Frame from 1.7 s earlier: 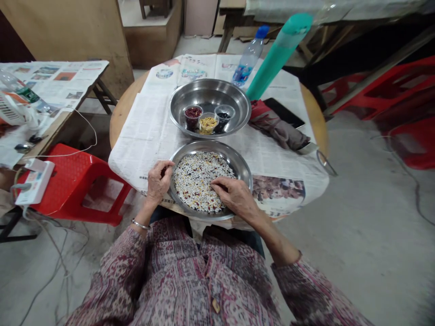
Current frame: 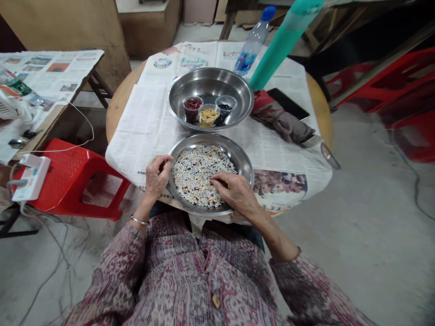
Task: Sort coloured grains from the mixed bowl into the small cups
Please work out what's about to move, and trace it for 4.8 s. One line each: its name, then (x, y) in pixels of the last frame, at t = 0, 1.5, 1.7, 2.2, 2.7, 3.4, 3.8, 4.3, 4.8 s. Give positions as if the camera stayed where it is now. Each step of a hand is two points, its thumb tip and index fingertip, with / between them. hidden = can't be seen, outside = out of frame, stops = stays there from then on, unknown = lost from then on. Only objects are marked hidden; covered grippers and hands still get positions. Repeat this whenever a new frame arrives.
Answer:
left hand: (168, 162)/(174, 161) (168, 162)/(173, 161) (170, 161)/(174, 159) (188, 167)/(190, 169) (192, 175)/(193, 180) (202, 182)/(206, 186) (207, 171)/(209, 169) (204, 169)/(212, 171) (208, 171)/(215, 172)
right hand: (213, 181)/(208, 181) (214, 180)/(209, 181) (212, 181)/(208, 182) (212, 181)/(208, 182) (221, 174)/(215, 174) (224, 174)/(217, 172) (226, 173)/(218, 172) (218, 175)/(208, 171) (221, 177)/(211, 173)

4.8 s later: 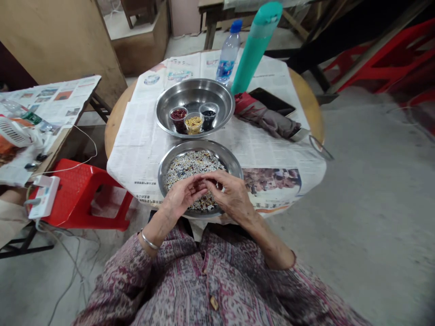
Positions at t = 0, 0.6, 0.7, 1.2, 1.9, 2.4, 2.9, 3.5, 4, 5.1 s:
pinch of small coloured grains: (203, 179) (199, 181) (197, 181) (187, 189) (186, 189) (187, 191) hidden hidden hidden (184, 192)
left hand: (197, 177)/(203, 176) (196, 181)/(200, 177) (196, 179)/(199, 177) (192, 179)/(193, 178) (192, 180)/(193, 177) (191, 183)/(192, 179) stops
right hand: (207, 181)/(197, 179) (202, 182)/(192, 178) (201, 182)/(192, 178) (208, 193)/(204, 192) (210, 194)/(206, 194) (212, 190)/(206, 191) (206, 192)/(201, 188) (201, 189)/(196, 186) (204, 184)/(200, 186) (206, 193)/(204, 195)

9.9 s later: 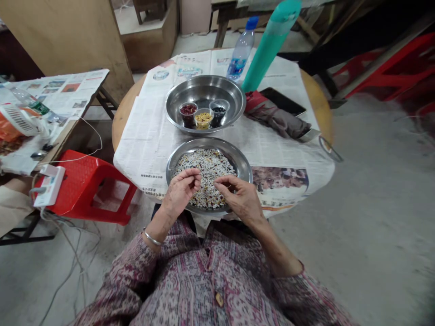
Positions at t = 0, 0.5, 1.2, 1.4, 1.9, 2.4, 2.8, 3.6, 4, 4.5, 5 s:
left hand: (197, 178)/(199, 172) (196, 172)/(201, 168) (199, 181)/(203, 168) (201, 178)/(205, 169) (205, 180)/(211, 171) (203, 181)/(205, 168) (200, 183)/(201, 171) (201, 185)/(202, 172) stops
right hand: (216, 183)/(213, 186) (208, 185)/(204, 186) (205, 184)/(201, 185) (208, 183)/(204, 183) (213, 183)/(209, 184) (217, 187)/(213, 187) (215, 189)/(210, 189) (213, 189)/(209, 189) (213, 189)/(208, 188) (213, 190)/(209, 190) (212, 192)/(208, 192)

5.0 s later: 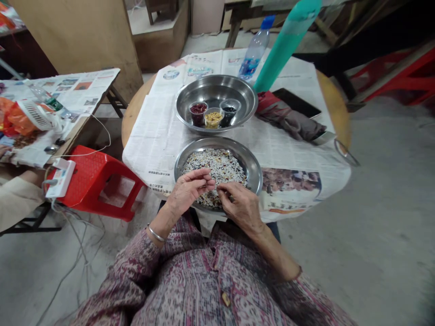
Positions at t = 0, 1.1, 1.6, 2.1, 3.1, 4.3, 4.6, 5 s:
left hand: (208, 181)/(210, 172) (207, 184)/(208, 176) (207, 186)/(208, 177) (205, 179)/(210, 173) (205, 169)/(208, 165) (206, 175)/(211, 172) stops

